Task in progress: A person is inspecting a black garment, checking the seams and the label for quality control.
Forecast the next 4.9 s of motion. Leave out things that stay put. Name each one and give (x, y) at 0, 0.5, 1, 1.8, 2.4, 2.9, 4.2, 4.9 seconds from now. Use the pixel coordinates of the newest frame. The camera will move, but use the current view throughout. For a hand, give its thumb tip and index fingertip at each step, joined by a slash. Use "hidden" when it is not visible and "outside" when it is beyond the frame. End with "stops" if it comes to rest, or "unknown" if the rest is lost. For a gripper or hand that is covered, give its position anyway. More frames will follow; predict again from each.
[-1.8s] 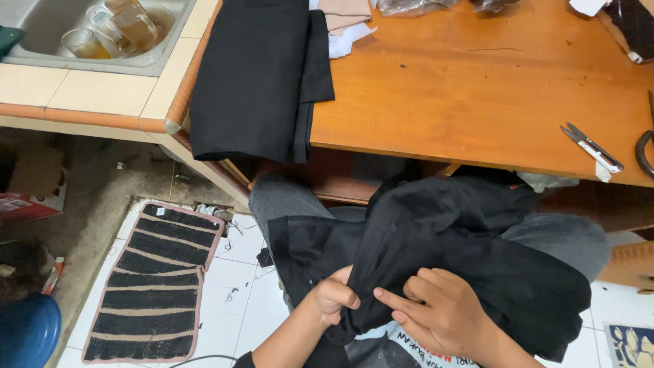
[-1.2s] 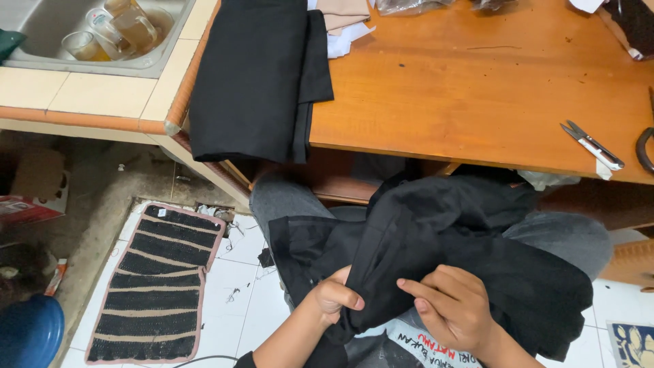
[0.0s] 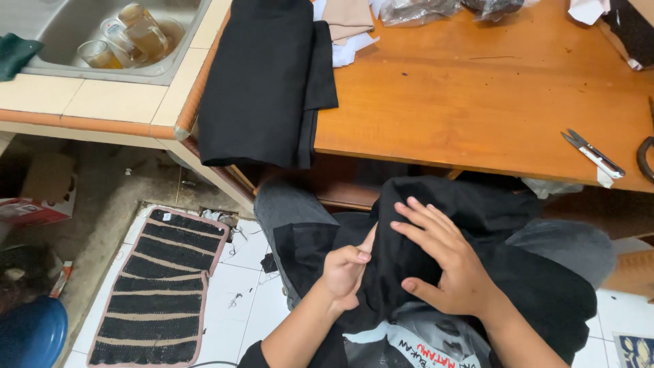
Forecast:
black trousers with orange label: (429, 256) (438, 253) (439, 243) (449, 247) (447, 239) (441, 243) (447, 242) (447, 244)
left hand: (368, 260)/(398, 216) (365, 282)/(395, 236) (404, 292)/(411, 228) (423, 310)/(415, 274) (414, 304)/(420, 297) (403, 284)/(411, 284) (411, 295)/(412, 281) (411, 288)/(411, 294)
right hand: (402, 284)/(392, 227) (411, 268)/(394, 253) (424, 293)/(425, 299) (425, 315)/(422, 316) (425, 289)/(446, 307) (430, 275)/(422, 272) (424, 284)/(421, 284) (425, 278)/(417, 283)

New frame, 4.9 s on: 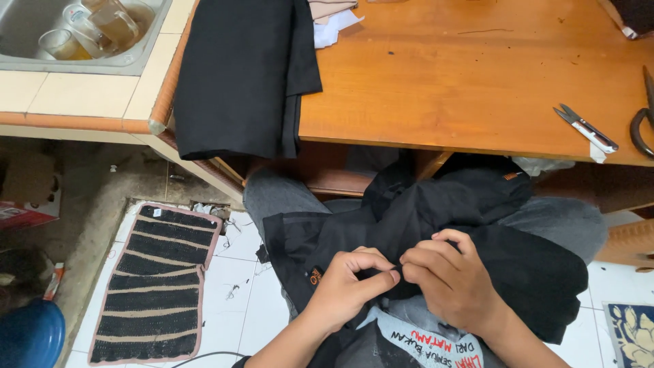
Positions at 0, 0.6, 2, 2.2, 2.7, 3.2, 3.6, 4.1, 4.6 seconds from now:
black trousers with orange label: (434, 230) (436, 227) (440, 222) (440, 222) (439, 222) (439, 220) stops
left hand: (399, 277)/(400, 282) (401, 282)/(401, 281) (394, 273)/(401, 277) (388, 265)/(391, 282) (405, 284)/(403, 276) (402, 293)/(366, 291) (408, 287)/(405, 287) (406, 283)/(401, 280) (400, 276)/(399, 279)
right hand: (412, 266)/(405, 271) (409, 268)/(411, 270) (411, 268)/(405, 269) (412, 263)/(405, 270) (414, 258)/(405, 252) (407, 259)/(398, 252) (413, 269)/(407, 266) (411, 269)/(404, 266) (409, 263)/(418, 270)

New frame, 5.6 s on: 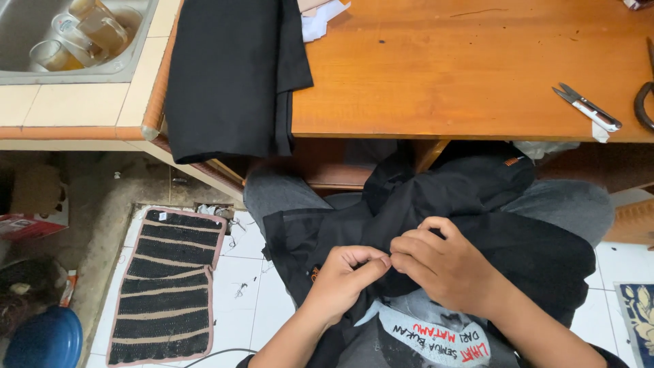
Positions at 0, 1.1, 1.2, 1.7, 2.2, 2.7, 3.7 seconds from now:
black trousers with orange label: (434, 213) (434, 209) (435, 208) (436, 206) (438, 209) (445, 209) (434, 240)
left hand: (389, 260)/(395, 268) (388, 269)/(383, 281) (389, 270)/(378, 284) (392, 279)/(391, 274) (392, 274)/(395, 273) (393, 279)/(368, 291) (317, 205)/(318, 204)
right hand: (405, 259)/(397, 261) (403, 254)/(394, 245) (404, 250)/(396, 246) (402, 264)/(402, 260) (405, 266)/(399, 258) (403, 219)/(387, 223) (541, 261)/(546, 250)

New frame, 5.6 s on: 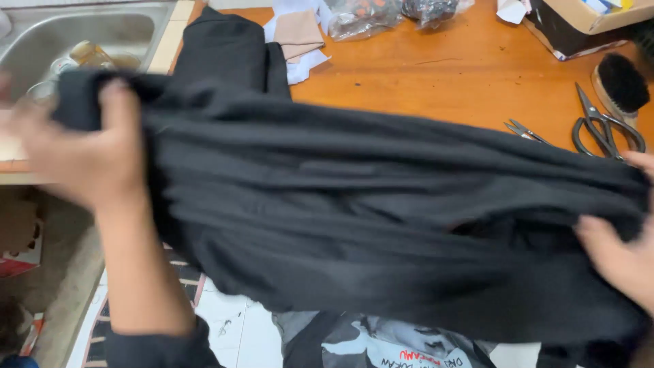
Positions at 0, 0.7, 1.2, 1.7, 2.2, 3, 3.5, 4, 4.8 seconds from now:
black trousers with orange label: (368, 215) (369, 215) (372, 218) (373, 217) (372, 219) (373, 221) (396, 252) (401, 270) (397, 269)
left hand: (110, 83)/(62, 98) (243, 248)/(231, 242) (257, 272)/(256, 266) (264, 250)/(246, 275) (270, 267)/(264, 288) (297, 287)/(302, 272) (195, 259)/(202, 290) (292, 233)/(287, 226) (365, 271)/(328, 231)
right hand: (582, 215)/(622, 157) (507, 226)/(526, 184) (540, 245)/(568, 212) (526, 251)/(563, 214) (523, 250)/(559, 213) (525, 251)/(550, 215) unknown

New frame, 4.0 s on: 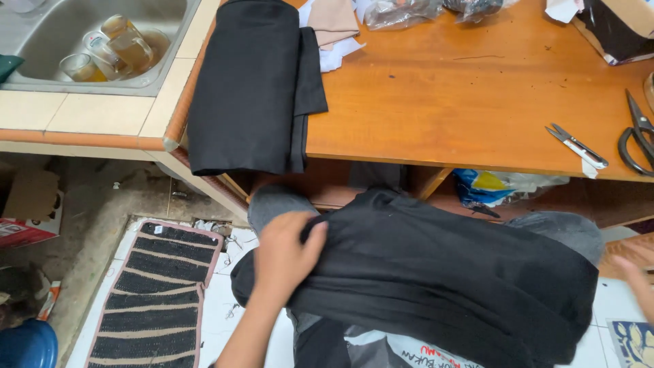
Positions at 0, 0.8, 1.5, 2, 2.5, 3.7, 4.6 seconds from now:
left hand: (319, 224)/(314, 216) (386, 268)/(350, 224) (389, 264)/(356, 225) (387, 265)/(371, 221) (391, 294)/(412, 291) (377, 264)/(383, 265) (453, 314)/(461, 266)
right hand: (584, 248)/(591, 230) (383, 233)/(383, 230) (387, 240)/(389, 240) (525, 213)/(515, 206) (460, 250)/(463, 236) (643, 244)/(649, 222) (435, 263)/(423, 259)

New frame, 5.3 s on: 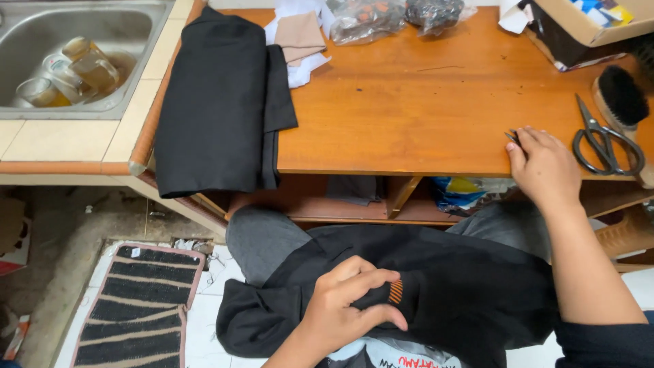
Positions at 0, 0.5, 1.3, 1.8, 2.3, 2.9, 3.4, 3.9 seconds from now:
black trousers with orange label: (404, 286) (399, 284) (399, 274) (395, 273) (396, 271) (397, 272) (395, 275) (394, 276)
small thread snips: (515, 139) (511, 149) (412, 306) (408, 305) (407, 306) (430, 315) (403, 332) (484, 289)
left hand: (408, 317)/(398, 278) (402, 308)/(397, 284) (399, 302)/(392, 294) (398, 302)/(393, 293) (398, 300)/(394, 293) (399, 300)/(396, 291) (395, 298)/(394, 288) (374, 298)/(384, 263)
right hand: (512, 146)/(519, 131) (516, 147)/(515, 146) (410, 318)/(413, 295) (403, 316)/(412, 296) (404, 314)/(412, 300) (403, 314)/(402, 291) (419, 300)/(399, 304) (466, 274)/(458, 287)

